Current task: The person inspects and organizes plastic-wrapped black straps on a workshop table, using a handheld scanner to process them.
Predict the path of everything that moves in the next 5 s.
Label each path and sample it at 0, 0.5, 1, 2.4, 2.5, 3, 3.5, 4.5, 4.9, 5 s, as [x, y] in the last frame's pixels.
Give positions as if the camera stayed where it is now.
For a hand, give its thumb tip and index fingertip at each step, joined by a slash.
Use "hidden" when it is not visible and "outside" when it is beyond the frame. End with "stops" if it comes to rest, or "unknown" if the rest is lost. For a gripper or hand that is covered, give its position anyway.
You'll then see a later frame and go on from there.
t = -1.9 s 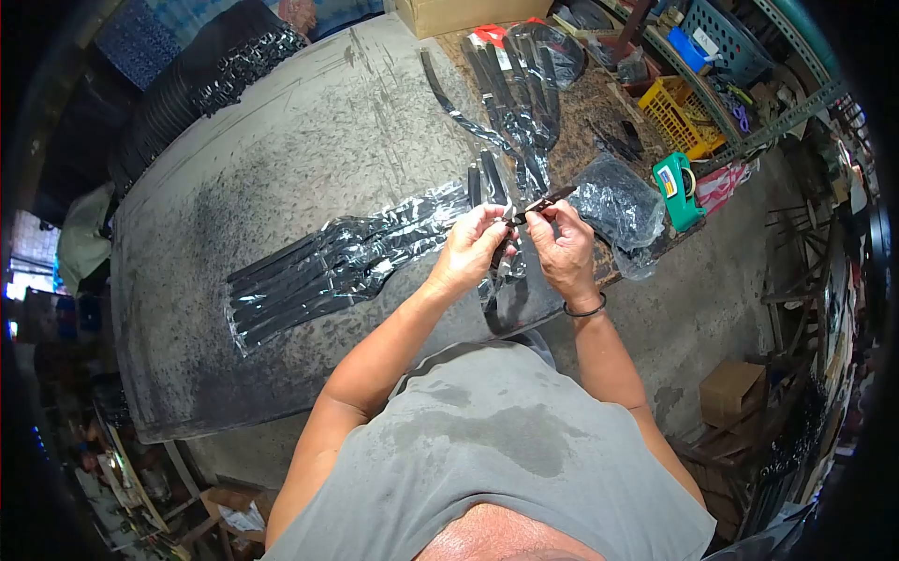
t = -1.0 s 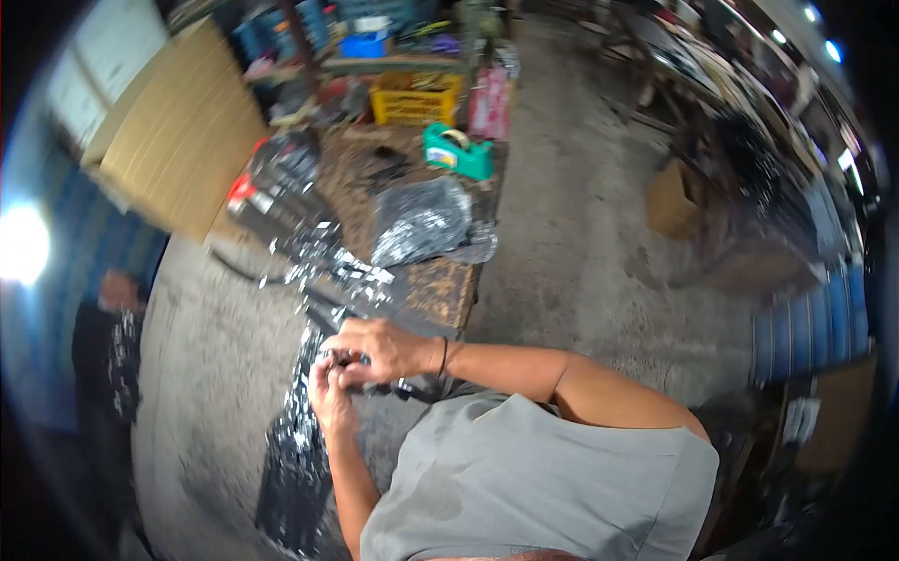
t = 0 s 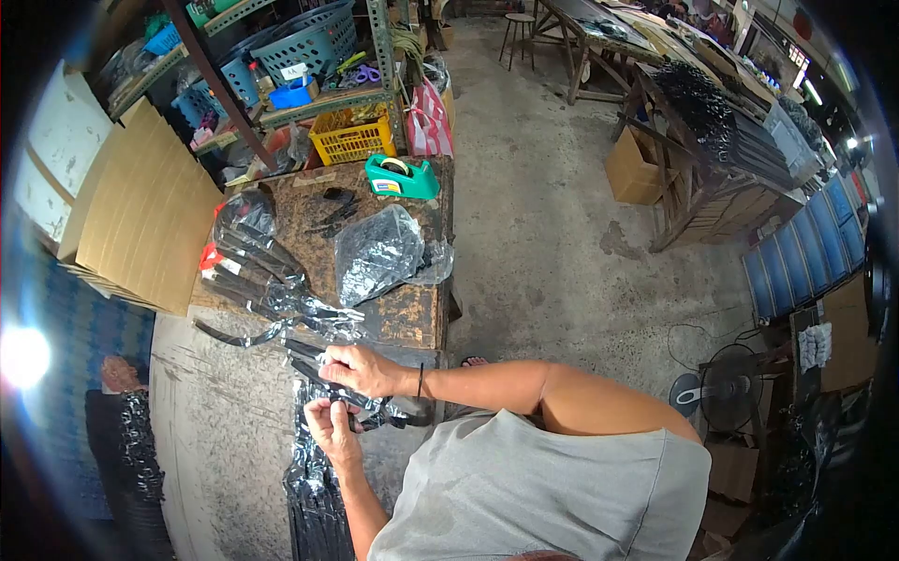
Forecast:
plastic-wrapped long black strap: [354, 407] [357, 411] [349, 420] [325, 413] [322, 409] [324, 415] [320, 417] [306, 406] stops
short black strap piece: hidden hidden [328, 390] [310, 386] [313, 377] [315, 390] [310, 385] [290, 370] [285, 373] [270, 371]
left hand: [332, 400]/[339, 404] [340, 406]/[345, 404] [327, 411]/[334, 413] [331, 404]/[310, 397] [328, 406]/[306, 400] [332, 411]/[317, 410] [332, 414]/[302, 406] [303, 397]/[289, 398] [319, 413]/[304, 394] [318, 409]/[324, 402]
right hand: [322, 372]/[337, 374] [321, 387]/[338, 388] [315, 400]/[331, 400] [296, 385]/[320, 391] [297, 376]/[321, 388] [307, 403]/[328, 400] [301, 395]/[315, 394] [280, 377]/[301, 375] [273, 380]/[297, 371] [259, 376]/[278, 364]

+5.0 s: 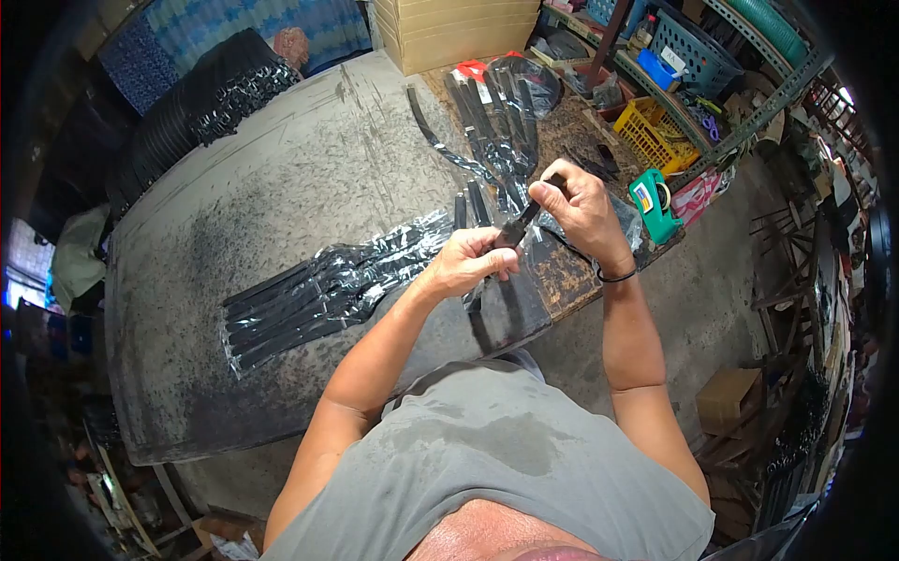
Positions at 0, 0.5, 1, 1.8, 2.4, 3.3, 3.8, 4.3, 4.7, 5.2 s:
plastic-wrapped long black strap: [496, 248] [499, 261] [574, 319] [589, 303] [317, 272] [318, 290] [342, 278] stops
left hand: [512, 257]/[514, 259] [533, 233]/[534, 243] [548, 366]/[567, 348] [504, 398]/[552, 383] [245, 338]/[245, 331] [242, 329]/[234, 324] unknown
right hand: [534, 187]/[549, 200] [523, 214]/[532, 212] [742, 270]/[731, 254] unknown

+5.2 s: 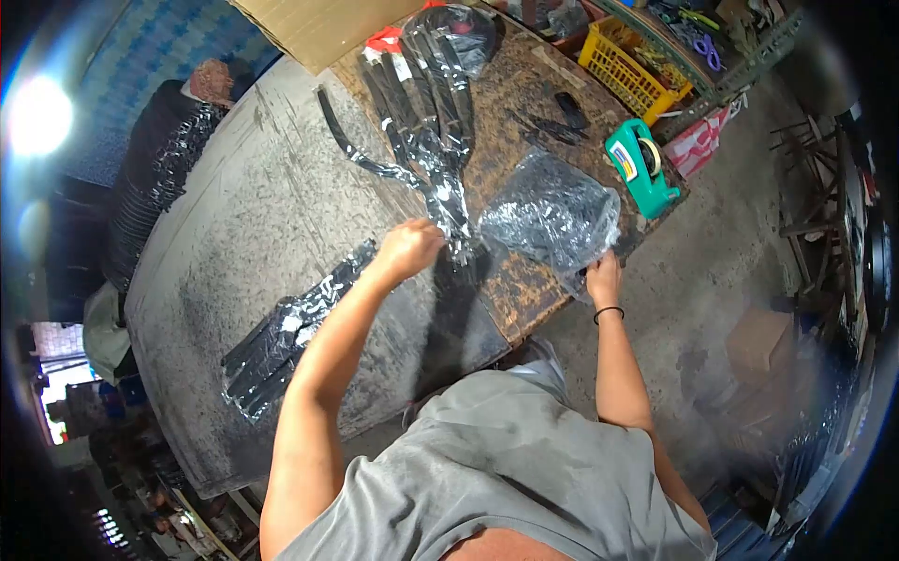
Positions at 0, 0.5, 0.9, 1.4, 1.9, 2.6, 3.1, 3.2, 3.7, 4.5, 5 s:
plastic-wrapped long black strap: [379, 167] [380, 171] [385, 174] [353, 229] [320, 260] [335, 274] [343, 272] [342, 273] [349, 275] [356, 309] [359, 301]
short black strap piece: hidden [615, 264] [637, 288] [464, 285] [309, 304] [314, 320] hidden hidden hidden [255, 301] [312, 321]
left hand: [439, 241]/[438, 234] [432, 225]/[438, 219] [407, 209]/[409, 198] [321, 235]/[312, 237] [270, 295]/[252, 258] [250, 286]/[265, 274] [308, 302]/[310, 286] [301, 304]/[305, 287] [314, 307]/[316, 301] [346, 352]/[339, 336] [332, 341]/[339, 321]
right hand: [593, 257]/[599, 252] [623, 276]/[622, 264] [652, 304]/[647, 305] [486, 295]/[480, 287] [291, 310]/[305, 306] [307, 325]/[313, 326] [320, 321]/[321, 325] [318, 324]/[323, 331] [323, 319]/[331, 326] [285, 324]/[289, 316] [303, 324]/[304, 312]

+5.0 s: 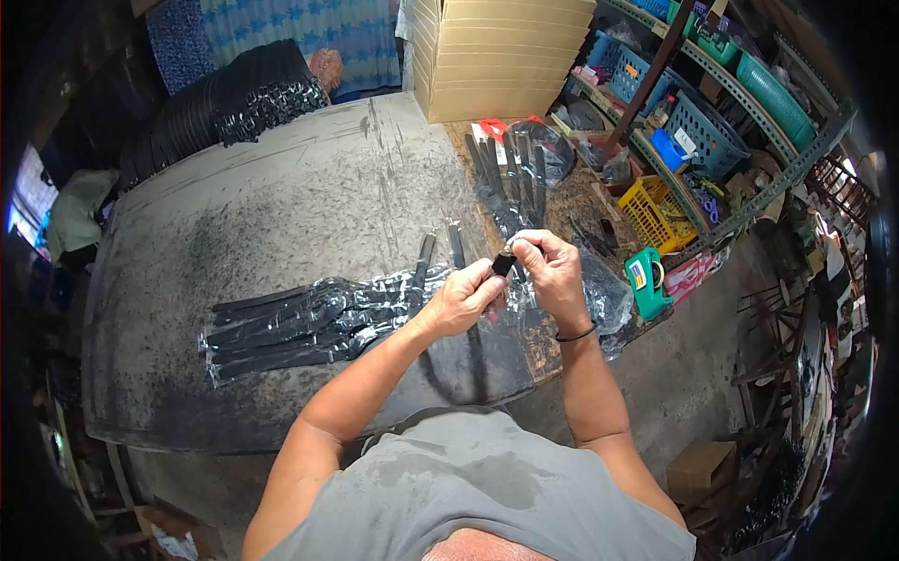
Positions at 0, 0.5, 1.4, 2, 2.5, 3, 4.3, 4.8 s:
plastic-wrapped long black strap: [485, 280] [483, 283] [465, 274] [476, 298] [486, 316] [479, 308] [479, 304] [470, 294]
short black strap piece: [520, 248] [515, 254] [518, 262] [517, 286] [521, 302] [526, 288] [527, 288] [524, 294]
left hand: [499, 280]/[505, 270] [505, 273]/[507, 273] [482, 257]/[482, 241] [511, 293]/[505, 291] [515, 319]/[515, 296] [501, 308]/[506, 312] [501, 305]/[499, 290] [497, 302]/[493, 287]
right hand: [515, 246]/[512, 242] [513, 248]/[509, 245] [543, 281]/[542, 268] [546, 271]/[527, 274] [525, 265]/[521, 279] [509, 276]/[514, 291] [508, 291]/[503, 299] [509, 291]/[502, 303]

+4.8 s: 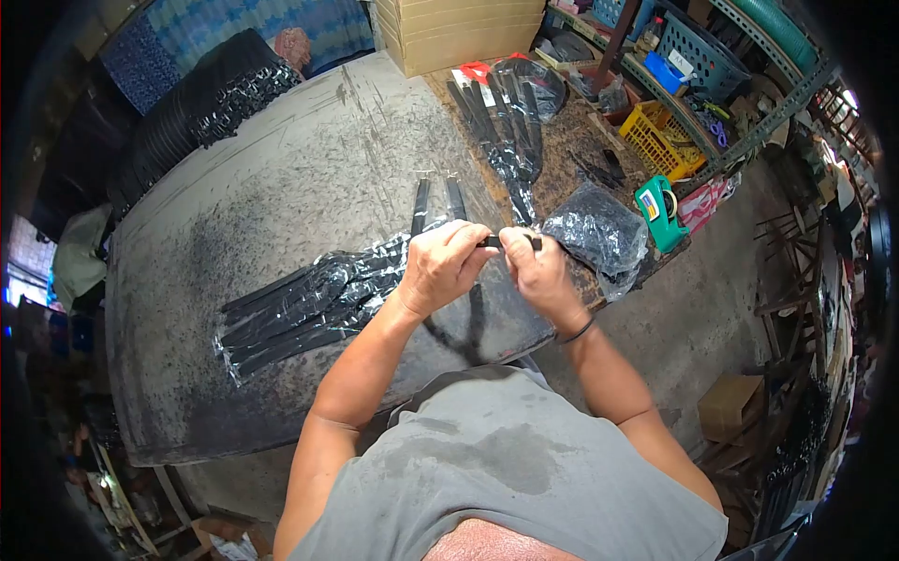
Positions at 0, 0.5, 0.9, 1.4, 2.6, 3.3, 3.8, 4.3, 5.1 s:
plastic-wrapped long black strap: [464, 250] [466, 256] [472, 252] [480, 243] [562, 230] [535, 199] [527, 216] [350, 308] [357, 307]
short black strap piece: [523, 243] [523, 241] [525, 222] [506, 186] hidden hidden hidden hidden hidden
left hand: [494, 254]/[487, 238] [494, 259]/[488, 238] [498, 257]/[492, 226] [500, 237]/[504, 238] [521, 348]/[558, 330] [490, 371]/[504, 367] [452, 376]/[454, 372] [265, 372]/[263, 363] [272, 357]/[244, 350]
right hand: [505, 241]/[501, 254] [505, 239]/[509, 254] [508, 217]/[519, 235] [499, 164]/[506, 177] outside outside [613, 4]/[607, 8] [488, 210]/[488, 213] [462, 274]/[467, 264]

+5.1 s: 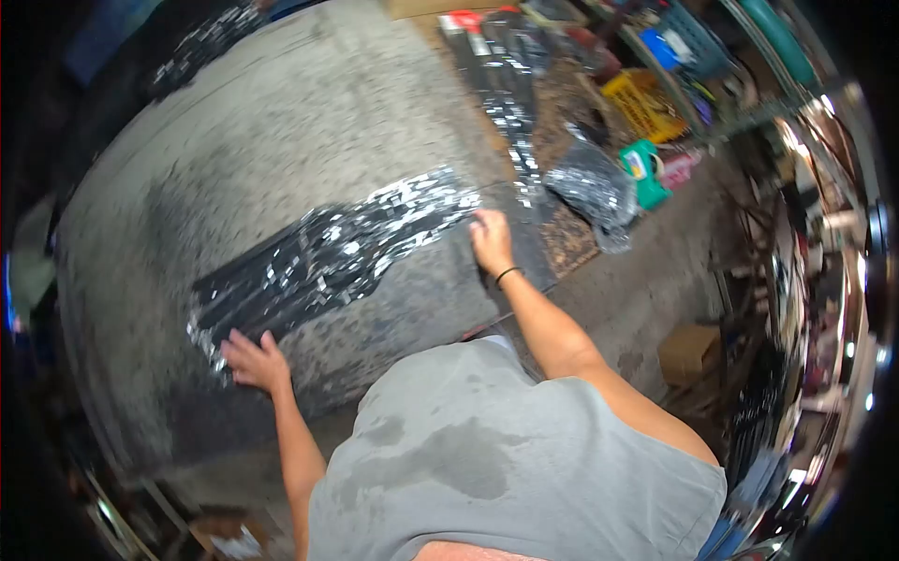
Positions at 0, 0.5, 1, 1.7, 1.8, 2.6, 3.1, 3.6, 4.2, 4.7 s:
plastic-wrapped long black strap: hidden [509, 104] [521, 113] [501, 112] [505, 105] [548, 158] [516, 164] [513, 165] [514, 159] [515, 179]
short black strap piece: hidden hidden hidden [626, 228] [627, 230] [630, 227] [564, 190] [560, 175] [560, 176] [575, 178]
left hand: [263, 336]/[231, 334] [348, 296]/[322, 286] [531, 191]/[533, 183] [521, 158]/[521, 152] [526, 141]/[523, 132] [600, 126]/[578, 128] [555, 109]/[543, 96] [553, 138]/[546, 141] [538, 136]/[533, 125] [541, 176]/[536, 174]
right hand: [475, 225]/[479, 214] [615, 253]/[612, 250] [609, 226]/[615, 224] [626, 229]/[628, 224] [626, 228]/[625, 227] [620, 225]/[620, 222] [550, 186]/[545, 193] [547, 173]/[541, 175] [546, 173]/[541, 176] [564, 175]/[555, 174]

